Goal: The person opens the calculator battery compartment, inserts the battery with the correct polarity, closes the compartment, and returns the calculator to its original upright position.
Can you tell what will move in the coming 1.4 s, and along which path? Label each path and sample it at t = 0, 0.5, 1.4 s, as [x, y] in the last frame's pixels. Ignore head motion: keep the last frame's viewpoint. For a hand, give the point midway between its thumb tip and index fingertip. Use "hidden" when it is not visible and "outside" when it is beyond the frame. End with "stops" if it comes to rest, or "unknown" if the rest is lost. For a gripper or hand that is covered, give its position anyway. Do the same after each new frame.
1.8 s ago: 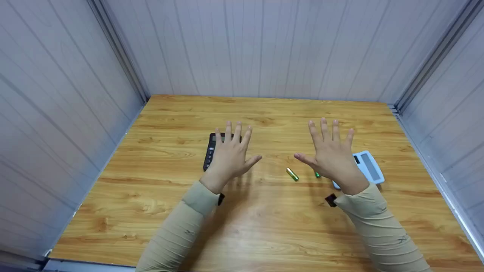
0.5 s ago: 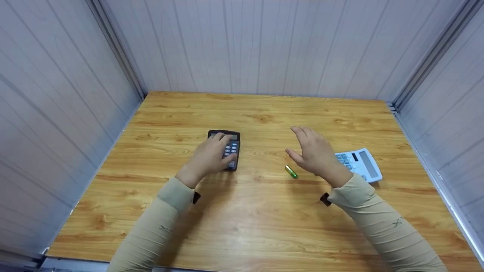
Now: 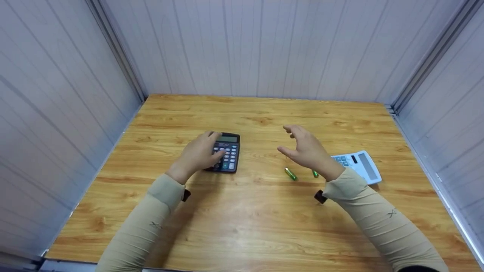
left hand: [221, 141] [215, 136] [205, 131]
right hand: [278, 136] [269, 137] [252, 131]

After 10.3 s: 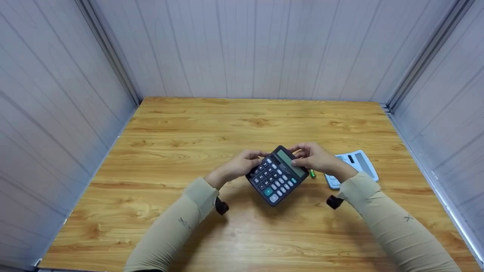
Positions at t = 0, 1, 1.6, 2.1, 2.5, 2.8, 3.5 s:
black calculator: [277, 176] [286, 166] [287, 164] [287, 164] [289, 164] [289, 161] [278, 151]
left hand: [265, 157] [265, 157] [270, 166] [271, 166] [273, 165] [271, 162] [263, 149]
right hand: [286, 156] [295, 148] [297, 149] [295, 153] [295, 156] [296, 151] [302, 131]

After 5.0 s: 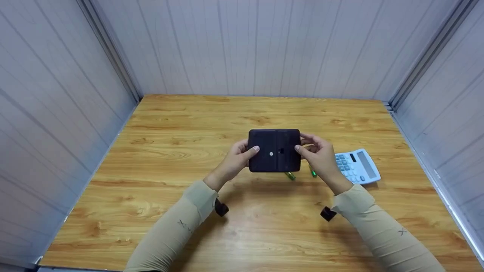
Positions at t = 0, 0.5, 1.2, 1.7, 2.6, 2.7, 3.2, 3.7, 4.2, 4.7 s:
black calculator: [275, 150] [274, 149] [272, 150] [272, 151] [270, 152] [270, 152] [269, 152] [268, 152] [263, 150] [259, 147]
left hand: [260, 145] [259, 144] [259, 145] [259, 146] [257, 146] [257, 146] [256, 145] [255, 145] [250, 143] [246, 140]
right hand: [294, 139] [290, 140] [283, 141] [282, 141] [283, 143] [283, 144] [281, 147] [279, 150] [278, 144] [278, 148]

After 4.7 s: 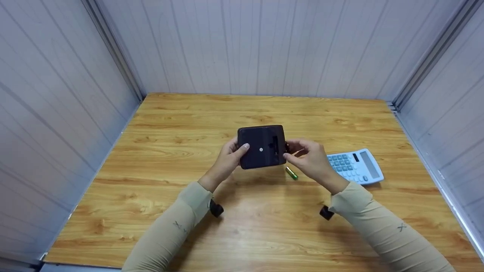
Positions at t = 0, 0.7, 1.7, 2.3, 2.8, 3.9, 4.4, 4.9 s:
black battery cover: [287, 148] [283, 167] [283, 188] [285, 196] stops
right hand: [281, 148] [277, 167] [277, 190] [279, 199] [279, 200] [283, 181] [288, 169] [288, 166]

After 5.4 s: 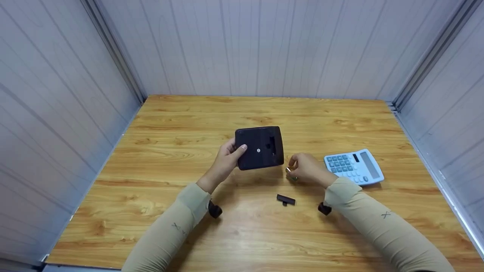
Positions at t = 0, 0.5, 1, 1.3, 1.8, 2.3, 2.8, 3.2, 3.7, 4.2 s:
green and gold battery: [291, 174] [290, 173] [291, 170] [292, 164] [294, 155] [295, 148] [295, 143] [293, 141] [289, 144] [285, 144]
right hand: [286, 171] [286, 173] [286, 171] [288, 164] [289, 156] [290, 149] [289, 143] [287, 141] [284, 145] [279, 145]

